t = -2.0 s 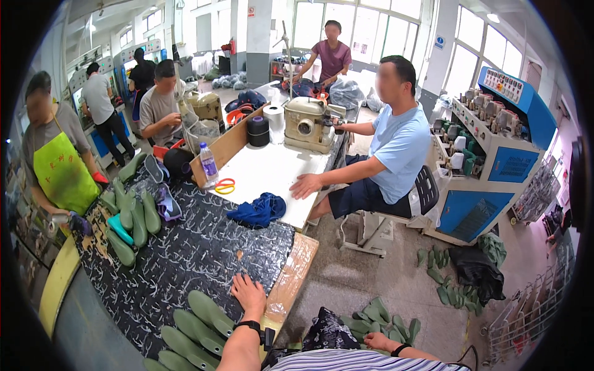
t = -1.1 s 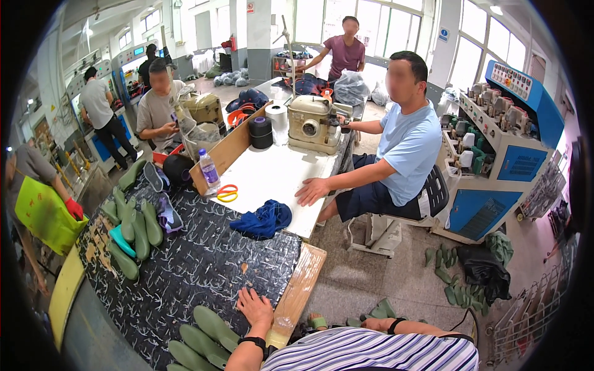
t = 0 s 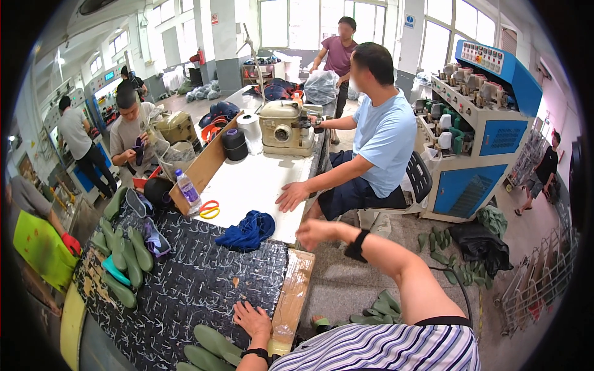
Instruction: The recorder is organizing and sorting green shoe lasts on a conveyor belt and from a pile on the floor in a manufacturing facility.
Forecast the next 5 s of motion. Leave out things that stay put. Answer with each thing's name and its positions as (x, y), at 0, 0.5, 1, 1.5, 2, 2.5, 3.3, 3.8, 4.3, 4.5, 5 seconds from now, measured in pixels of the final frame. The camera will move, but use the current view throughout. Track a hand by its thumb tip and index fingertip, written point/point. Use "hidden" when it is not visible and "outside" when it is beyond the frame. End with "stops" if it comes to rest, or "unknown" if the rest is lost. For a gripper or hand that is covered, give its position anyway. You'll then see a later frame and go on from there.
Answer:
right hand: (298, 239)/(297, 240) (327, 310)/(326, 308) (340, 335)/(339, 334) (343, 333)/(342, 333) (349, 328)/(348, 327) (348, 324)/(346, 322) (334, 297)/(331, 297) (270, 312)/(261, 302) (245, 311)/(235, 300) (241, 315)/(231, 304) (243, 316)/(231, 303)

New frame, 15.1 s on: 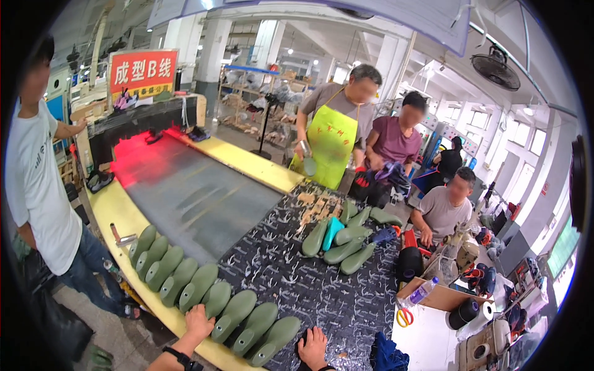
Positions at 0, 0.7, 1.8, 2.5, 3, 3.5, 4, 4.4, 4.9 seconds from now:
green shoe last: (216, 301) (216, 301) (206, 298) (203, 288) (215, 294) (215, 294) hidden hidden hidden
green shoe last: (234, 314) (234, 314) (234, 314) (234, 314) (242, 309) (269, 305) (269, 305) (269, 305) hidden
green shoe last: (255, 327) (255, 327) (255, 327) (255, 327) (258, 323) (250, 304) stops
left hand: (212, 321)/(201, 309) (212, 320)/(203, 310) (210, 312)/(200, 303) (194, 305)/(186, 293) (251, 342)/(236, 330) (228, 324)/(213, 308) (273, 353)/(276, 338) (277, 349)/(279, 341) (276, 347)/(280, 340)

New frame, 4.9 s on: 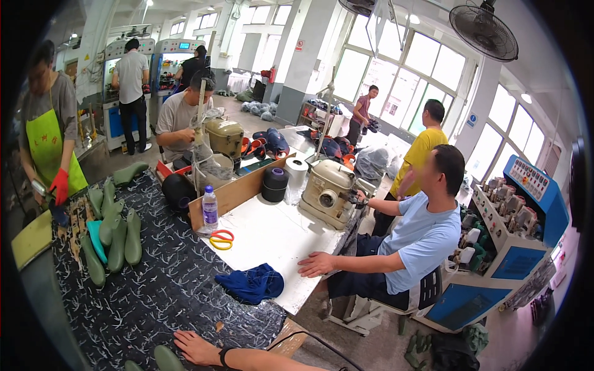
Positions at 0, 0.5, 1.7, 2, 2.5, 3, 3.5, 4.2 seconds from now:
left hand: outside outside outside outside outside/(173, 370) outside outside outside
right hand: (184, 353)/(176, 340) (184, 353)/(175, 339) (181, 351)/(173, 337) outside outside outside outside outside

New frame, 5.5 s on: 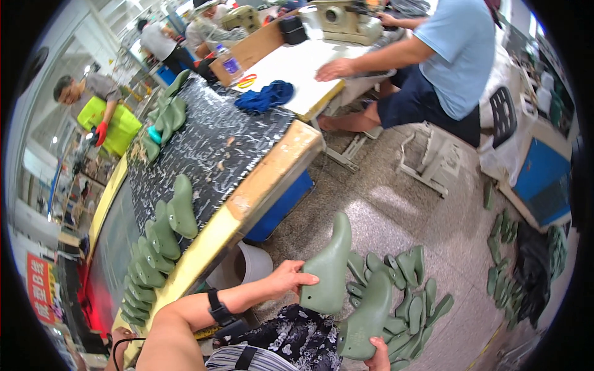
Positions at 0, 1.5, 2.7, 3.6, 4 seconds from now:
blue cloth: (265, 96) (276, 128) hidden hidden (274, 139)
green shoe last: (329, 269) hidden hidden hidden (199, 186)
green shoe last: (367, 317) hidden hidden hidden (219, 168)
green shoe last: (360, 292) (360, 292) (360, 292) (340, 297) (310, 301)
green shoe last: (363, 309) (363, 309) (363, 309) (343, 320) (369, 306)
left hand: (318, 278)/(319, 274) (265, 147)/(267, 132) (341, 290)/(350, 283) (324, 305)/(319, 302) (299, 315)/(291, 309)
right hand: (372, 336)/(363, 332) (288, 190)/(300, 180) (355, 342)/(353, 343) (341, 321)/(344, 321) (367, 315)/(371, 312)

